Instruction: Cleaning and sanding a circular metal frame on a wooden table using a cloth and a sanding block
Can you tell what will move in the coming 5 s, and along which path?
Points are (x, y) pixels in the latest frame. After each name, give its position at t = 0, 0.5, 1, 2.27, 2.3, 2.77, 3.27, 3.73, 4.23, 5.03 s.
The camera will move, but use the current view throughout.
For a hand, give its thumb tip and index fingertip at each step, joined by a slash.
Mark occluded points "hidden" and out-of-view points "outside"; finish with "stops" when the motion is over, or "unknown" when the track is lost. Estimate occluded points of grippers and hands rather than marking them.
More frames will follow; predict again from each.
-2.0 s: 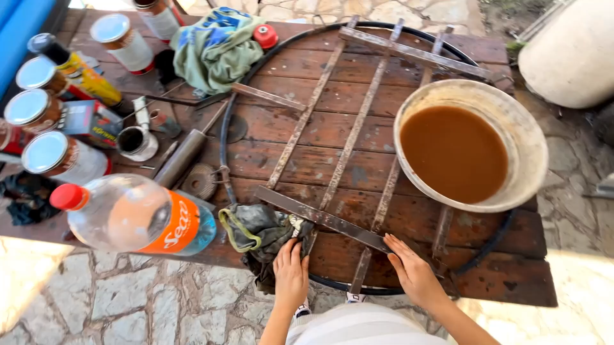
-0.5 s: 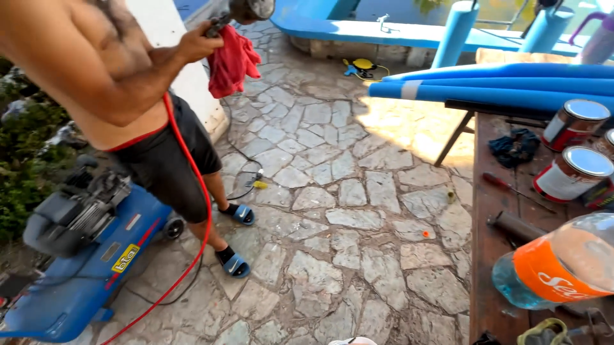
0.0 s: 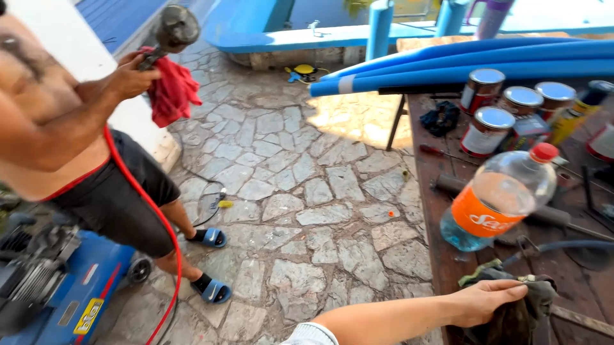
dark olive cloth with yellow trim: (508, 305) outside (531, 331) outside outside outside outside outside outside outside
left hand: (524, 295)/(532, 295) outside outside outside outside outside outside outside outside outside

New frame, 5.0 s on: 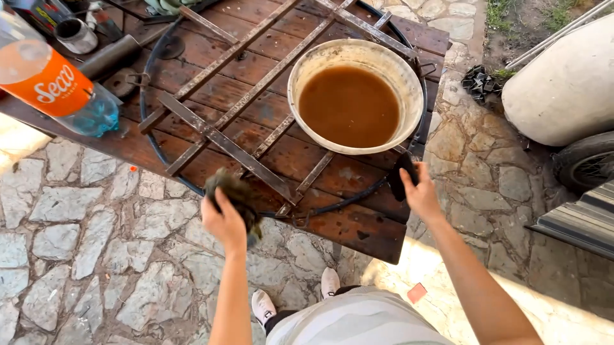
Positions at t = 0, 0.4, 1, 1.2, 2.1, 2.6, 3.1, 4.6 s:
dark sandpaper sheet: (401, 176) (349, 205) (381, 185) (335, 216) (332, 211) (336, 213) (341, 214) (372, 190)
left hand: (217, 192)/(219, 191) (243, 176)/(231, 174) (243, 182)/(230, 180) (243, 181)/(230, 179) (243, 180)/(230, 179) (245, 180)/(232, 178) (246, 181)/(233, 178) (242, 185)/(229, 182)
right hand: (398, 169)/(404, 163) (328, 231)/(336, 194) (351, 216)/(371, 176) (322, 249)/(334, 200) (309, 251)/(323, 201) (319, 259)/(320, 205) (315, 253)/(332, 204) (353, 230)/(365, 185)

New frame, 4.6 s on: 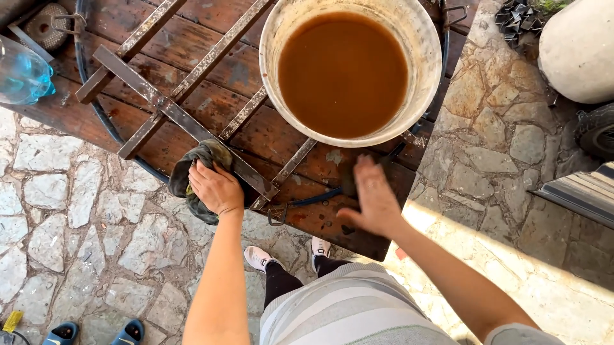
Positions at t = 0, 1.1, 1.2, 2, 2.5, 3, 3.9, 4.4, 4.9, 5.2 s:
dark sandpaper sheet: (362, 174) (383, 164) (344, 200) (381, 172) (348, 189) (366, 183) (335, 187) (360, 177) (354, 171) (386, 163)
right hand: (336, 220)/(355, 167) (338, 210)/(368, 164) (317, 237)/(340, 184) (338, 203)/(369, 160) (318, 231)/(341, 179) (333, 212)/(360, 167) (312, 222)/(340, 177) (328, 201)/(356, 161) (322, 209)/(348, 167) (344, 188)/(372, 148)

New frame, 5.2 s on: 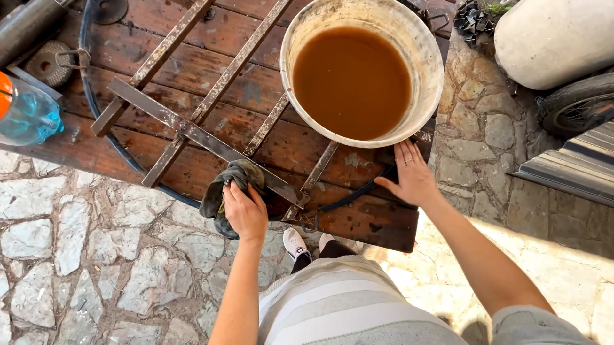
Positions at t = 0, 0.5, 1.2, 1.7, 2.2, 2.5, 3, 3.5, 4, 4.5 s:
dark sandpaper sheet: (405, 161) (345, 207) (336, 213) (352, 207) (347, 215) (349, 204) (356, 200) (371, 193) (357, 199) (354, 197)
right hand: (368, 190)/(389, 149) (331, 252)/(343, 194) (319, 256)/(330, 203) (321, 254)/(332, 203) (340, 259)/(331, 211) (352, 255)/(333, 212) (344, 251)/(336, 198) (328, 232)/(350, 187) (328, 236)/(345, 190) (318, 230)/(345, 189)

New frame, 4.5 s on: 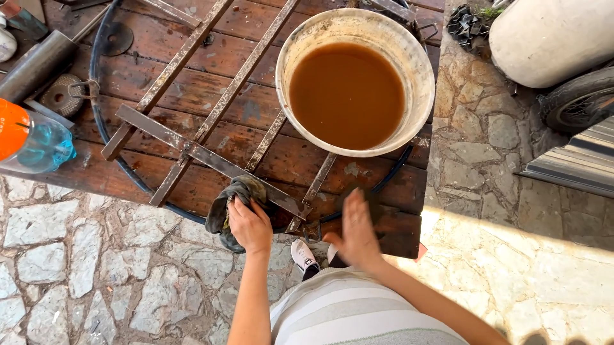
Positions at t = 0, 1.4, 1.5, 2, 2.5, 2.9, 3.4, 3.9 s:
dark sandpaper sheet: (356, 205) (354, 210) (386, 179) (374, 196) (363, 206) (384, 189) (391, 182) (377, 197)
right hand: (322, 240)/(347, 198) (325, 230)/(353, 194) (351, 200)/(381, 171) (343, 221)/(365, 189) (342, 234)/(358, 194) (360, 217)/(377, 180) (366, 222)/(378, 180) (361, 229)/(377, 185)

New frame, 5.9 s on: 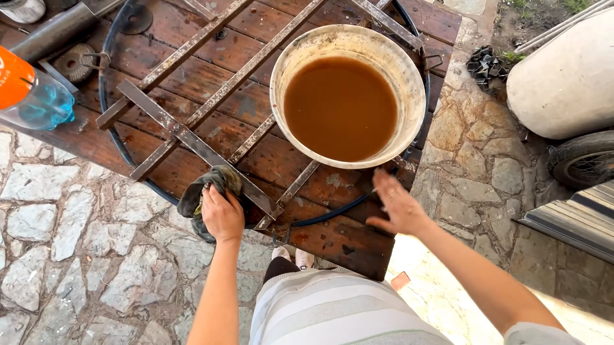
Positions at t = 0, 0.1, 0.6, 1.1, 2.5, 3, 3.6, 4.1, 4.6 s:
dark sandpaper sheet: (384, 185) (380, 182) (375, 184) (348, 204) (328, 205) (332, 209) (319, 217) (307, 221) (345, 204)
right hand: (363, 223)/(373, 176) (362, 229)/(369, 180) (367, 225)/(370, 177) (327, 249)/(339, 200) (291, 240)/(322, 204) (299, 235)/(331, 201) (288, 249)/(314, 206) (288, 264)/(306, 213) (325, 243)/(343, 197)

